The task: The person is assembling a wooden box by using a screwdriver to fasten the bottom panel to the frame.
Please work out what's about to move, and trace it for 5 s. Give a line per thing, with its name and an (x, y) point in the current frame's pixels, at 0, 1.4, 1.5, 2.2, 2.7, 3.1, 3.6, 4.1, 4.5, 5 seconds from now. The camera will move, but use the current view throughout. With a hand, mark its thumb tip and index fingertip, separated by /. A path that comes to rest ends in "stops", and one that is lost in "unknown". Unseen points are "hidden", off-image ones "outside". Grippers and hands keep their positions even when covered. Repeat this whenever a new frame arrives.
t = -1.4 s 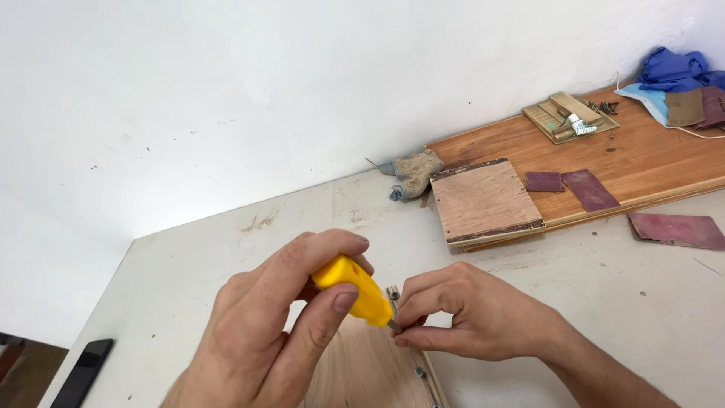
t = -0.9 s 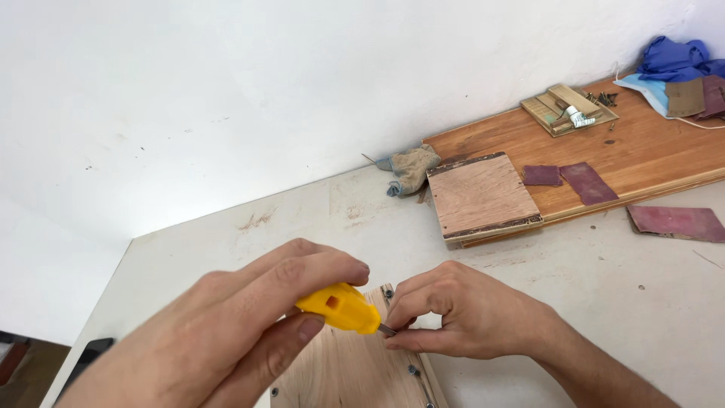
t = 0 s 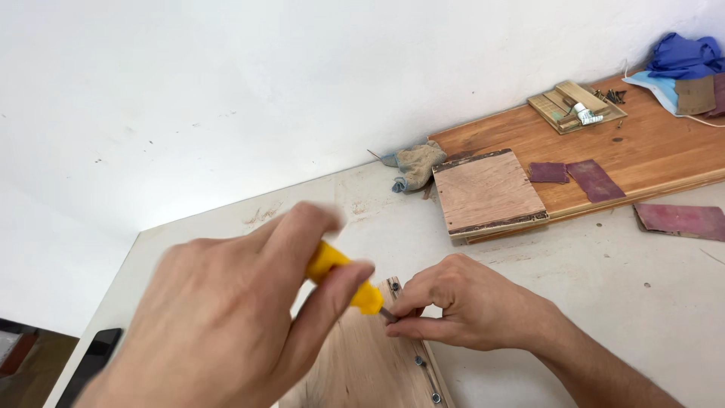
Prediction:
yellow-handled screwdriver: (349, 283) (340, 304) (355, 324) (367, 306) (375, 343) (359, 336) (373, 378) (370, 370) (372, 369) (403, 392)
black screw: (420, 362) (420, 362) (420, 362) (420, 362) (420, 362) (420, 362) (420, 389) (419, 384) (421, 390) (429, 393)
left hand: (360, 273)/(313, 276) (374, 302)/(343, 279) (339, 334)/(360, 309) (358, 313)/(364, 299) (362, 349)/(407, 320) (416, 340)/(359, 303) (414, 353)/(376, 357) (406, 347)/(371, 352) (412, 350)/(376, 352) outside/(410, 325)
right hand: (388, 333)/(396, 330) (394, 335)/(392, 327) (397, 329)/(387, 330) (395, 338)/(383, 330) (396, 335)/(386, 329) (398, 331)/(385, 326) outside/(419, 400) (416, 399)/(417, 391) (417, 403)/(420, 394) (423, 407)/(427, 397)

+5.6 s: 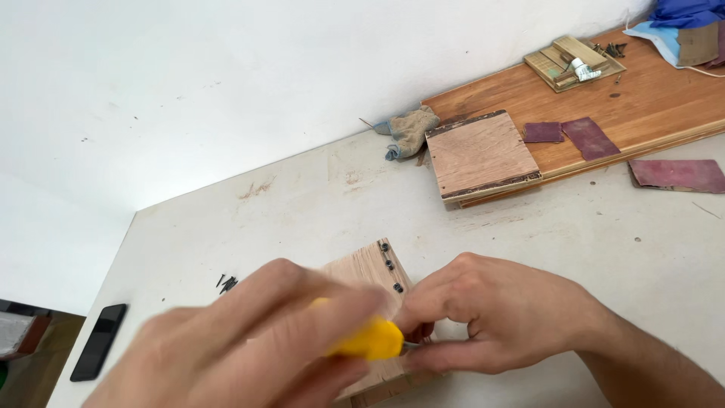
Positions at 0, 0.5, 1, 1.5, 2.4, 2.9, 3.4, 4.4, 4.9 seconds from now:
yellow-handled screwdriver: (372, 339) (360, 352) (208, 384) (121, 384) (89, 394) (95, 364) (97, 388) outside (65, 397)
left hand: (398, 351)/(323, 313) (414, 359)/(374, 306) (276, 379)/(217, 313) (147, 381)/(123, 345) (134, 376)/(93, 357) (128, 367)/(95, 336) (119, 405)/(84, 388) outside/(125, 405) outside/(114, 342)
right hand: (406, 358)/(394, 352) (403, 359)/(399, 351) (302, 400)/(296, 387) (283, 368)/(285, 384) (285, 372)/(290, 379) (280, 373)/(273, 371) (299, 369)/(312, 384) (276, 375)/(263, 341) (268, 365)/(278, 378)

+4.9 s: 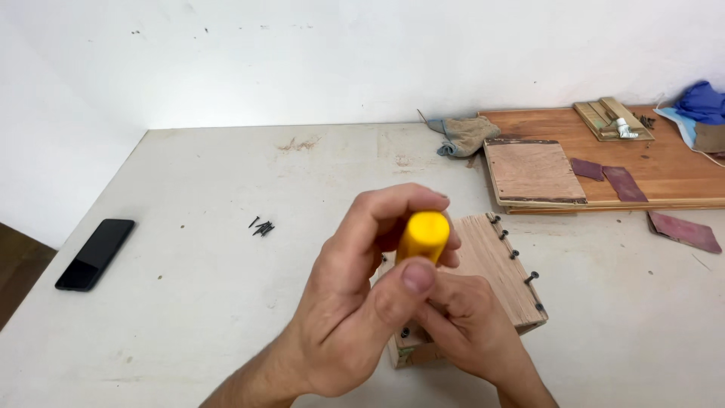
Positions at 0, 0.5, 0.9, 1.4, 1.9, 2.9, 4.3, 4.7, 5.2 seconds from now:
yellow-handled screwdriver: (420, 243) (416, 245) (403, 264) (414, 254) (421, 240) (420, 241) (385, 256) (401, 274) (380, 215)
left hand: (423, 266)/(443, 211) (403, 255)/(444, 212) (452, 270)/(397, 235) (452, 258)/(424, 217) (427, 249)/(442, 196) (450, 258)/(432, 217) (418, 274)/(391, 204) (436, 301)/(402, 238) (377, 201)/(383, 181)
right hand: (412, 293)/(412, 308) (410, 299)/(406, 309) (407, 305)/(399, 315) (411, 302)/(406, 311) (407, 297)/(397, 299) (406, 306)/(401, 312) (399, 304)/(389, 313) (400, 307)/(392, 307) (387, 268)/(388, 279)

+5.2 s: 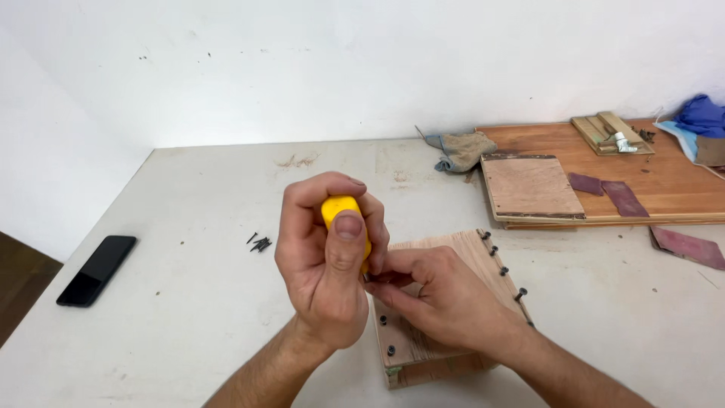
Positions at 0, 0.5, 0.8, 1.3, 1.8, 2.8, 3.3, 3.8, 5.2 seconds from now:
yellow-handled screwdriver: (348, 230) (349, 233) (368, 230) (348, 252) (353, 233) (351, 252) (354, 242) (349, 230) (322, 234)
left hand: (342, 217)/(352, 196) (333, 216)/(353, 197) (385, 203)/(365, 196) (402, 220)/(366, 224) (414, 219)/(366, 198) (409, 238)/(367, 206) (385, 232)/(397, 185) (369, 215)/(380, 184) (354, 200)/(338, 180)
right hand: (370, 282)/(372, 292) (370, 280)/(363, 284) (371, 283)/(363, 283) (374, 284)/(370, 283) (387, 291)/(378, 246) (388, 271)/(397, 274) (375, 272)/(371, 277) (375, 270)/(365, 269) (411, 269)/(390, 229)

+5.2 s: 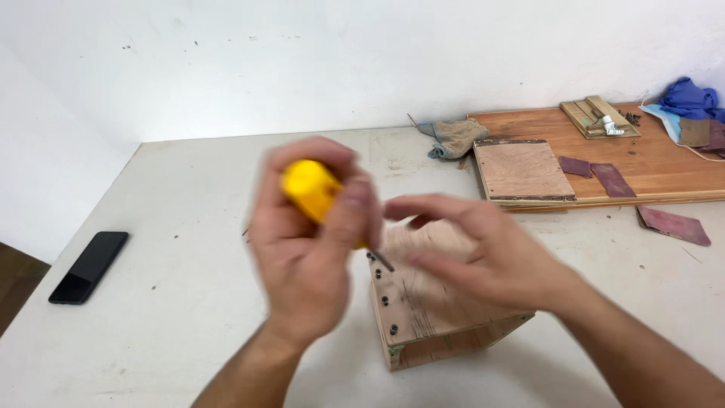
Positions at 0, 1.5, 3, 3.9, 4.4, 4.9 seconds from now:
yellow-handled screwdriver: (331, 210) (343, 282) (345, 285) (348, 279) stops
black screw: hidden (528, 308) (523, 315) (428, 317) (422, 294) (429, 305)
left hand: (358, 181)/(342, 161) (351, 259)/(341, 255) (357, 263)/(346, 257) (424, 337)/(417, 311) (396, 338)/(393, 337) (416, 315)/(385, 331)
right hand: (412, 252)/(391, 214) (535, 318)/(524, 312) (532, 322)/(518, 320) (453, 318)/(449, 316) (444, 305)/(432, 298) (435, 305)/(432, 303)

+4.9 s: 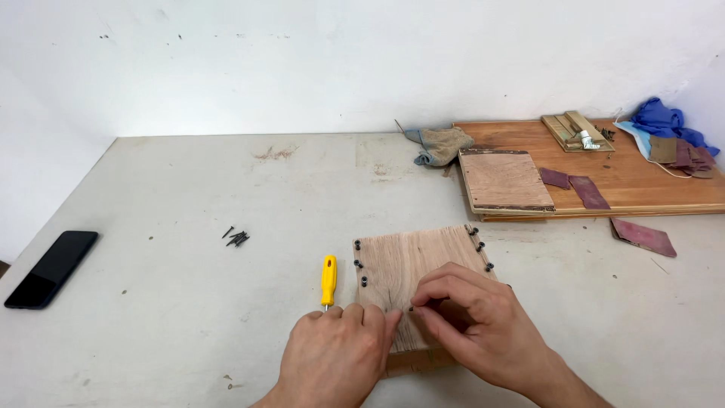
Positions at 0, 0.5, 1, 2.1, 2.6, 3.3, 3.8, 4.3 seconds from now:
black screw: (412, 309) (412, 308) (383, 298) (245, 231) stops
black screw: (372, 330) (370, 318) (368, 303) (240, 227) stops
black screw: (505, 285) (505, 285) (505, 285) (505, 285) (513, 285) (475, 309) stops
left hand: (399, 320)/(366, 335) (386, 307)/(357, 331) (352, 290)/(351, 289) (340, 297)/(345, 287) (376, 303)/(348, 319) (387, 325)/(354, 325) (387, 318)/(353, 318) (382, 308)/(344, 313)
right hand: (418, 310)/(416, 308) (420, 307)/(417, 304) (405, 311)/(416, 284) (491, 293)/(504, 289) (502, 304)/(504, 305) (466, 333)/(465, 330) (460, 331)/(462, 329) (456, 331)/(444, 316)

